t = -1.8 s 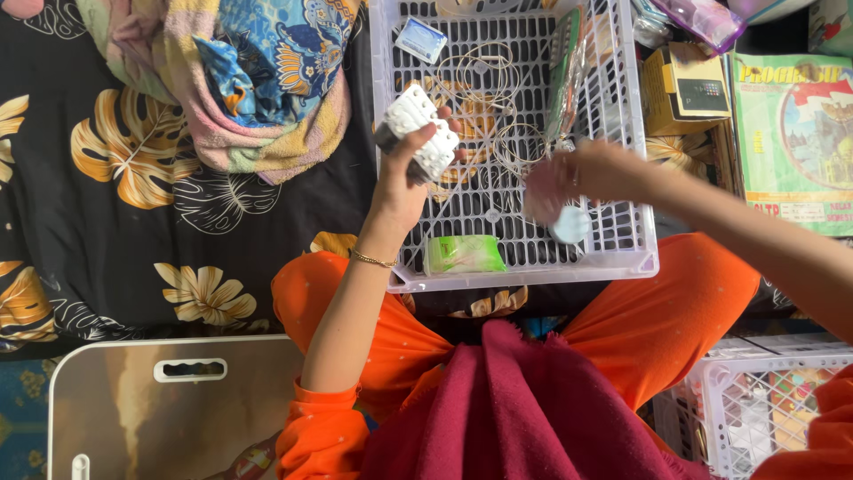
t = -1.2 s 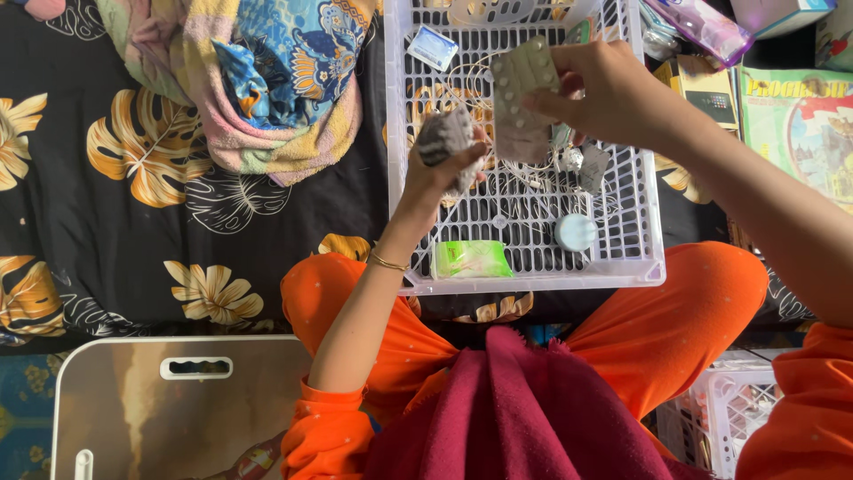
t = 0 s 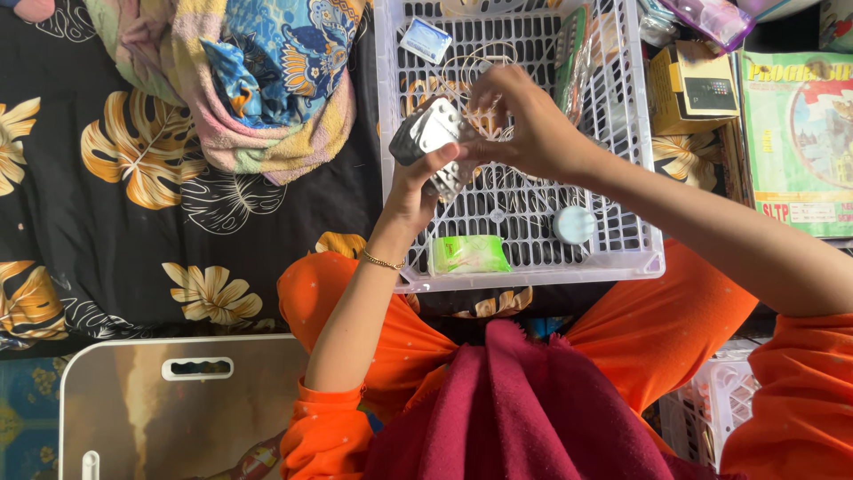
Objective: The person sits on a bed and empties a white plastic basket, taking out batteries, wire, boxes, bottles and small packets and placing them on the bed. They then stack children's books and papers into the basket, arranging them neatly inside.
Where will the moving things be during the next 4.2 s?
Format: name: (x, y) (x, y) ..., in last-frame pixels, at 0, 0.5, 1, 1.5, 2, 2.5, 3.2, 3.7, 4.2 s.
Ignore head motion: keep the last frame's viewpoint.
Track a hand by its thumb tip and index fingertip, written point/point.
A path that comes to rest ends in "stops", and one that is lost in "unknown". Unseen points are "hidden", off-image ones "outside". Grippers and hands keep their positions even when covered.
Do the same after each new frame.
stack of silver pill blister packs: (432, 141) (434, 149) (426, 142) (424, 139) (452, 150) (466, 173) (479, 185) (486, 188) (477, 183)
single silver pill blister pack: (440, 131) (443, 149) hidden hidden hidden hidden hidden hidden hidden
left hand: (452, 152)/(460, 121) (432, 135)/(450, 118) (431, 133)/(437, 109) (393, 146)/(432, 114) (446, 145)/(453, 122) (474, 173)/(483, 142) (452, 154)/(492, 159) (466, 169)/(491, 155) (497, 198)/(492, 187)
right hand: (459, 157)/(467, 105) (513, 130)/(525, 130) (566, 144)/(569, 146) (455, 129)/(450, 126) (486, 215)/(447, 91) (482, 219)/(447, 135) (463, 223)/(472, 143) (465, 229)/(496, 154) (461, 235)/(497, 140)

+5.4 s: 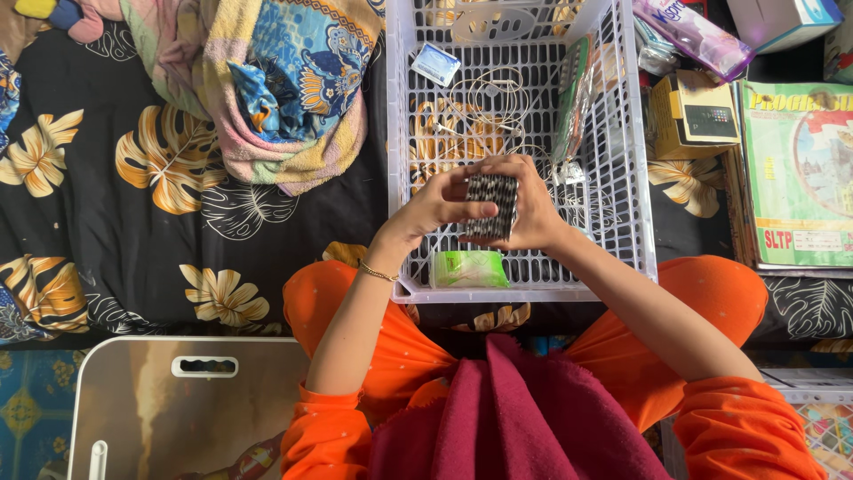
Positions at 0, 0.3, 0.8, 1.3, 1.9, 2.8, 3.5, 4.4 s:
stack of silver pill blister packs: (489, 207) (480, 209) (481, 222) (490, 199) (485, 198) (474, 194) (485, 185) (495, 180)
left hand: (486, 215)/(494, 181) (496, 220)/(495, 200) (497, 228)/(504, 191) (458, 165)/(480, 173) (451, 158)/(493, 183) (491, 202)/(492, 189) (512, 220)/(493, 171) (513, 221)/(451, 123)
right hand: (472, 238)/(488, 174) (470, 242)/(478, 176) (467, 253)/(479, 188) (468, 233)/(489, 166) (467, 237)/(482, 167) (462, 238)/(479, 149) (483, 230)/(478, 131) (473, 218)/(477, 156)

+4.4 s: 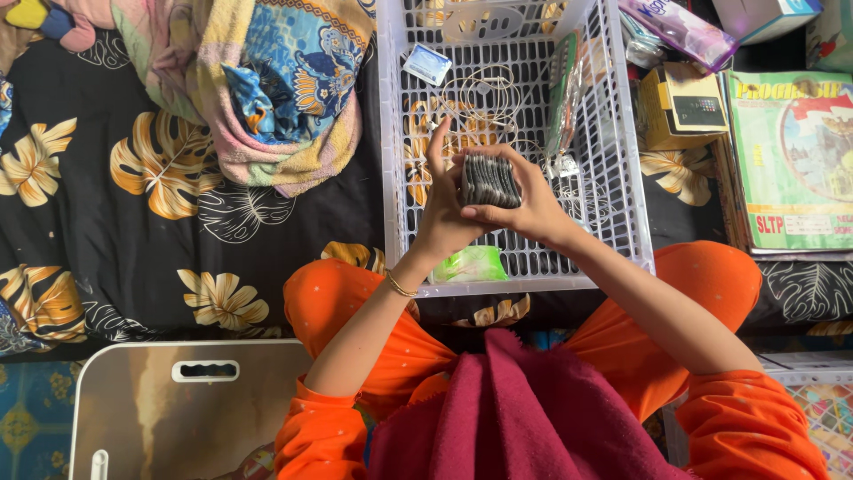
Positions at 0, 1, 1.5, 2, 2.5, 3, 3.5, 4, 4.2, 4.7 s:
stack of silver pill blister packs: (489, 180) (699, 125) (697, 166) (691, 168) (688, 171) (686, 169) (701, 172) stops
small cut piece of blister pack: (561, 165) (561, 165) (561, 165) (561, 165) (561, 165) (561, 165) (561, 165) (537, 171) (523, 173) (472, 172)
green plastic holder in clear wrapper: (562, 92) (562, 92) (562, 92) (562, 92) (562, 92) (562, 92) (562, 92) (562, 92) (562, 92) (570, 76)
left hand: (509, 220)/(443, 124) (505, 198)/(448, 126) (508, 193)/(454, 125) (507, 194)/(465, 131) (509, 198)/(470, 133) (507, 197)/(470, 132) (508, 199)/(471, 136) (502, 197)/(473, 134) (502, 192)/(486, 146) (485, 176)/(482, 193)
right hand: (469, 219)/(471, 156) (701, 152)/(672, 112) (672, 170)/(709, 167) (670, 175)/(711, 167) (678, 168)/(713, 176) (672, 161)/(713, 146) (588, 136)/(593, 140) (576, 151)/(580, 153) (536, 163)/(540, 161) (539, 118)/(550, 89)

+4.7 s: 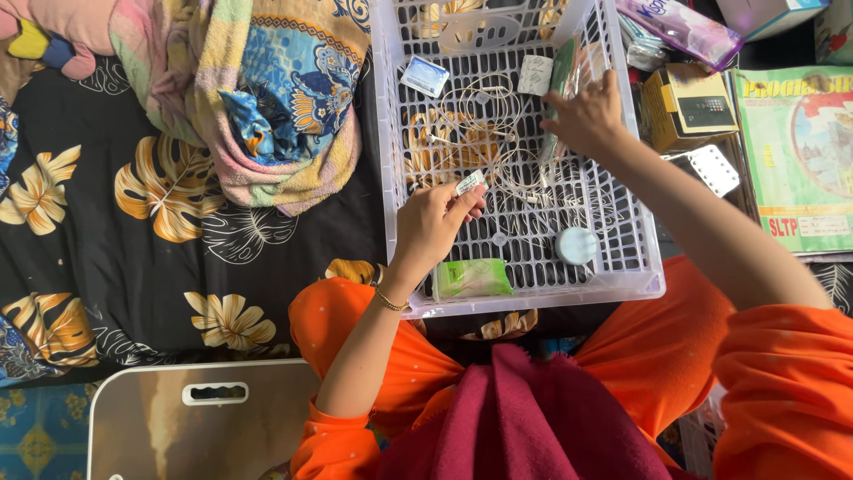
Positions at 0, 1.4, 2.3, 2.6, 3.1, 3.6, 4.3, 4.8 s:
small cut piece of blister pack: (469, 183) (426, 156) (453, 180) (451, 177) (460, 180) hidden hidden (694, 140)
green plastic holder in clear wrapper: (564, 83) (612, 92) (712, 61) (714, 91) (663, 115) stops
brown plastic holder in clear wrapper: hidden (427, 147) (672, 53) (684, 64) hidden hidden hidden hidden
left hand: (482, 187)/(480, 203) (433, 167)/(450, 160) (451, 189)/(472, 188) (448, 189)/(471, 188) (457, 193)/(483, 182) (501, 243)/(518, 233) (504, 235)/(515, 237) (505, 234)/(517, 218)
right hand: (535, 125)/(545, 96) (582, 154)/(595, 111) (686, 130)/(692, 86) (691, 129)/(711, 95) (640, 140)/(674, 84) (511, 236)/(485, 221) (502, 235)/(500, 221) (695, 141)/(702, 128)

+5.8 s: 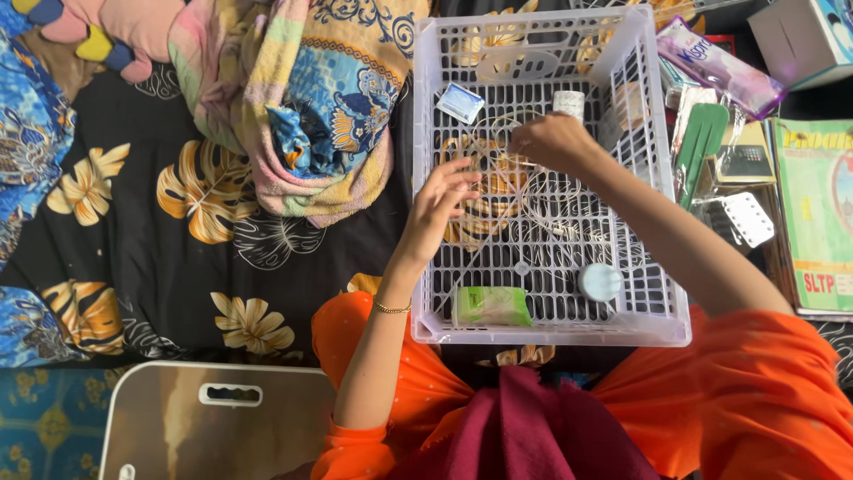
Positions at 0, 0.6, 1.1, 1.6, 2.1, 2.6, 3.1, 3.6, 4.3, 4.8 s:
white wired earphones: (517, 157) (554, 179) (547, 182) (488, 129) (408, 170) (515, 207) (513, 217) (492, 200) (530, 213) (507, 175)
left hand: (463, 186)/(470, 162) (537, 218)/(511, 124) (436, 134)/(449, 144) (277, 103)/(296, 103) (321, 110)/(337, 100) (546, 242)/(555, 227) (538, 216)/(555, 206) (404, 156)/(421, 166) (527, 225)/(523, 206) (441, 154)/(452, 172)
right hand: (513, 154)/(515, 148) (597, 161)/(587, 169) (843, 80)/(807, 103) (813, 78)/(776, 93) (678, 124)/(651, 123) (514, 255)/(530, 155) (514, 239)/(503, 214) (536, 217)/(529, 243) (539, 206)/(541, 203) (567, 190)/(569, 186)

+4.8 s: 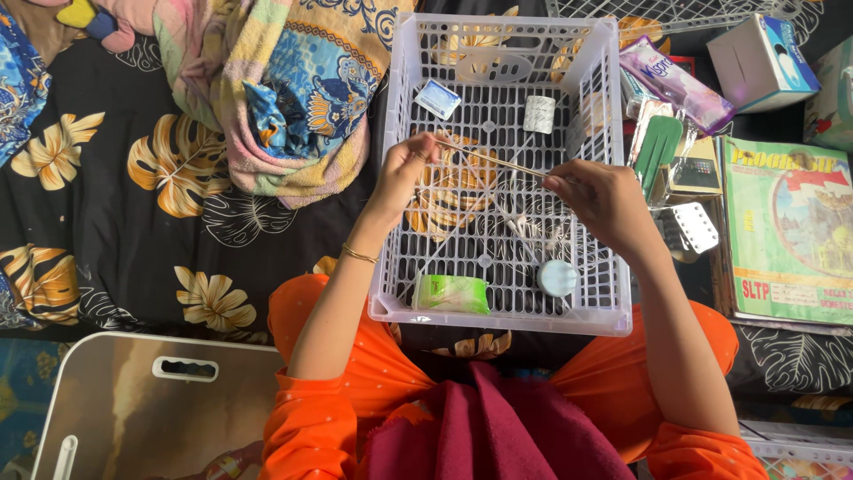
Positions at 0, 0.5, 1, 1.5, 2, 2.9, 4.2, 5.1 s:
white wired earphones: (493, 161) (450, 166) (424, 198) (500, 204) (475, 161) (532, 201) (528, 196) (497, 225)
left hand: (430, 140)/(439, 159) (374, 137)/(372, 118) (357, 132)/(360, 107) (488, 192)/(500, 217) (424, 136)/(427, 143) (512, 182)/(503, 217) (533, 177)/(522, 185) (509, 190)/(494, 214)
right hand: (549, 184)/(552, 180) (507, 208)/(494, 192) (480, 235)/(447, 220) (507, 214)/(496, 206) (519, 194)/(510, 183) (573, 186)/(573, 182) (517, 204)/(516, 201) (503, 210)/(510, 175)

